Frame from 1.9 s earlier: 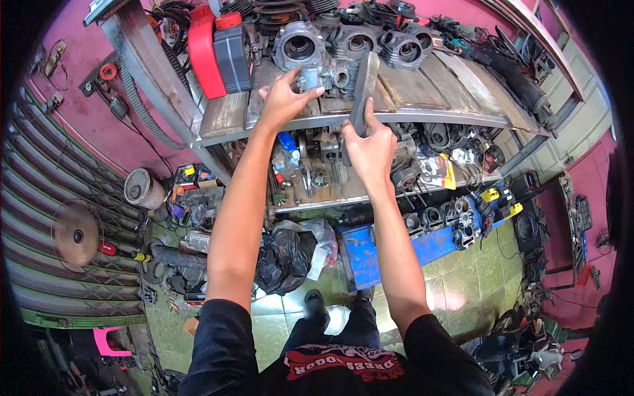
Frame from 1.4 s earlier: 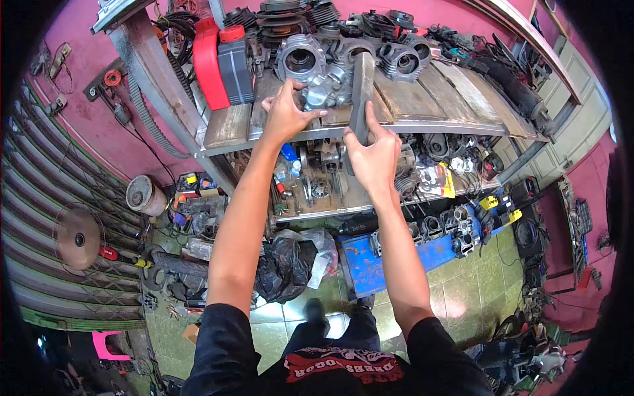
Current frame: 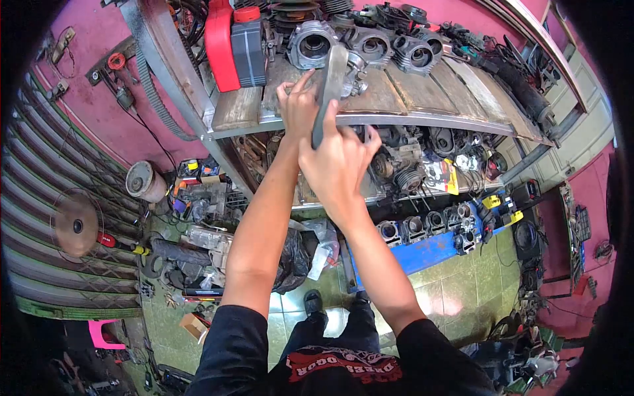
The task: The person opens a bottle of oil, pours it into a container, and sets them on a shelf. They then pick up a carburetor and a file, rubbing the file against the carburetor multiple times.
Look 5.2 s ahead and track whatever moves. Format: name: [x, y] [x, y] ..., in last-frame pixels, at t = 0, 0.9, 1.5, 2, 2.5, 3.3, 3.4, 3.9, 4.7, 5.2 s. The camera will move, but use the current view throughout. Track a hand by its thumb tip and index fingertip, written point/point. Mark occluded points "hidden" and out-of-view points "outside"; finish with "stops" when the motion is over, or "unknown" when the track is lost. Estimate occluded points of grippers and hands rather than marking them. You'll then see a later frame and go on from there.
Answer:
silver metal carburetor: [349, 77] [336, 83] [333, 84] [336, 82] [336, 82] [342, 76] [342, 76] [347, 77] [358, 75] [359, 77]
long gray file-like wire brush: [329, 97] [354, 100] [351, 81] [356, 75] [351, 105] [370, 101] [367, 103] [378, 118] [392, 131] [394, 119]
left hand: [323, 95]/[324, 76] [342, 106]/[324, 75] [338, 105]/[324, 75] [338, 104]/[321, 75] [338, 103]/[320, 74] [344, 101]/[320, 72] [344, 102]/[321, 73] [347, 100]/[331, 63] [357, 93]/[339, 61] [366, 91]/[344, 71]
right hand: [310, 124]/[337, 97] [339, 134]/[362, 106] [344, 112]/[358, 83] [346, 111]/[363, 81] [342, 136]/[362, 106] [357, 127]/[380, 102] [349, 134]/[372, 106] [363, 146]/[385, 119] [384, 155]/[402, 131] [381, 154]/[403, 124]

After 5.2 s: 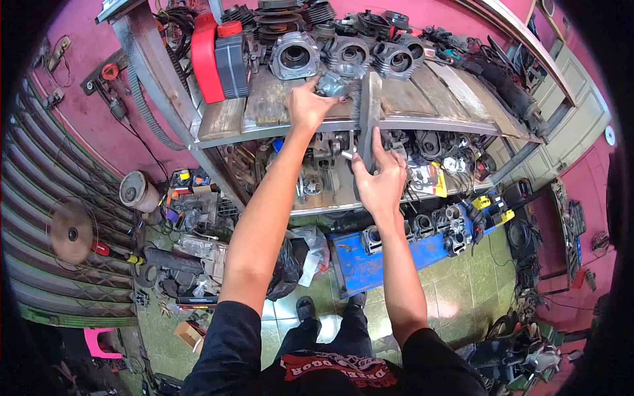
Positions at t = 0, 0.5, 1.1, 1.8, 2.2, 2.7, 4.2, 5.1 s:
silver metal carburetor: [337, 85] [361, 85] [357, 84] [328, 88] [330, 86] [326, 89] [329, 89] [338, 87]
long gray file-like wire brush: [368, 123] [349, 115] [349, 117] [347, 115] [344, 97] [341, 84] [339, 117] [369, 120]
left hand: [343, 98]/[322, 80] [337, 104]/[329, 84] [335, 102]/[326, 84] [330, 106]/[309, 80] [331, 111]/[320, 78] [327, 107]/[323, 81] [328, 108]/[319, 81] [332, 110]/[321, 83]
right hand: [356, 158]/[376, 128] [352, 158]/[355, 120] [357, 159]/[357, 125] [341, 156]/[353, 121] [336, 136]/[353, 103] [329, 100]/[351, 82] [325, 158]/[344, 126] [346, 147]/[376, 123]

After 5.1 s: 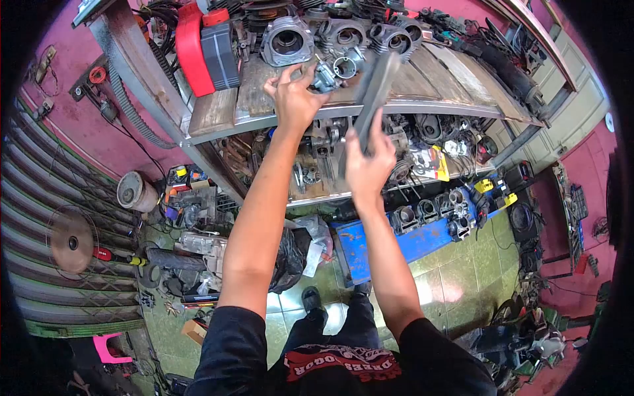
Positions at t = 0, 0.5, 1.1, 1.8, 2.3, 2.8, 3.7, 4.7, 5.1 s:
silver metal carburetor: [335, 71] [336, 71] [338, 70] [338, 71] [352, 77] [347, 76] [360, 70] [342, 70] [345, 64]
long gray file-like wire brush: [371, 105] [348, 118] [359, 120] [368, 111] [377, 126] [379, 104] [350, 83] [365, 78] [366, 72]
left hand: [330, 96]/[316, 67] [331, 92]/[317, 66] [330, 95]/[316, 68] [330, 93]/[317, 65] [342, 107]/[345, 67] [350, 101]/[328, 75] [342, 93]/[333, 73] [351, 93]/[326, 71] [350, 84]/[324, 56]
right hand: [348, 134]/[379, 108] [334, 130]/[354, 115] [342, 152]/[363, 123] [354, 145]/[375, 114] [364, 153]/[385, 125] [368, 148]/[390, 110] [351, 125]/[358, 89] [354, 105]/[373, 85] [356, 101]/[372, 77]

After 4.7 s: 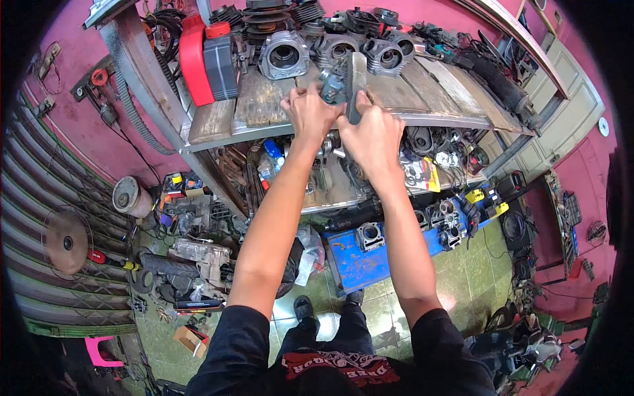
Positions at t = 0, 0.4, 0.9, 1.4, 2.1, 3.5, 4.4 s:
long gray file-like wire brush: [355, 93] [360, 84] [361, 88] [358, 84] [372, 88] [381, 98] [379, 91]
left hand: [343, 107]/[319, 85] [342, 98]/[318, 71] [339, 98]/[322, 72] [337, 99]/[324, 72] [348, 104]/[324, 70] [348, 106]/[326, 69] [338, 107]/[319, 67]
right hand: [344, 118]/[363, 99] [347, 114]/[362, 92] [347, 118]/[359, 89] [341, 112]/[356, 89] [363, 79]/[369, 85] [363, 129]/[377, 102] [374, 110]/[384, 87]

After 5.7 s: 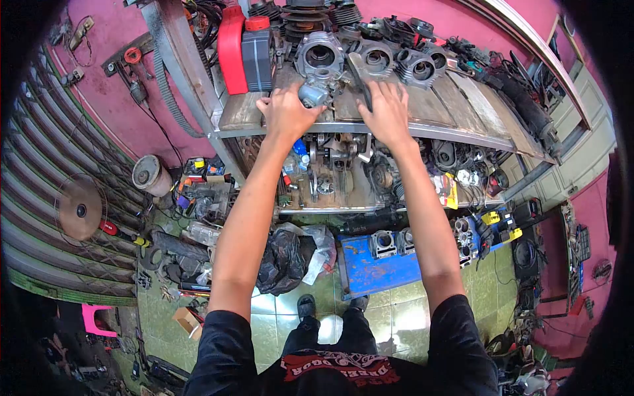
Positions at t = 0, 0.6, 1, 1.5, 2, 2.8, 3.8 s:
silver metal carburetor: [319, 92] [311, 97] [295, 91] [290, 88] [293, 90] [254, 100] [231, 102]
left hand: [324, 110]/[300, 83] [300, 90]/[282, 108] [272, 82]/[270, 105] [285, 100]/[264, 88] [281, 105]/[268, 85] [228, 113]/[233, 84] [204, 113]/[216, 86]
right hand: [360, 104]/[368, 77] [331, 112]/[326, 85] [315, 97]/[310, 74] [312, 86]/[310, 63] [313, 95]/[316, 73] [275, 106]/[274, 75] [253, 109]/[239, 87]

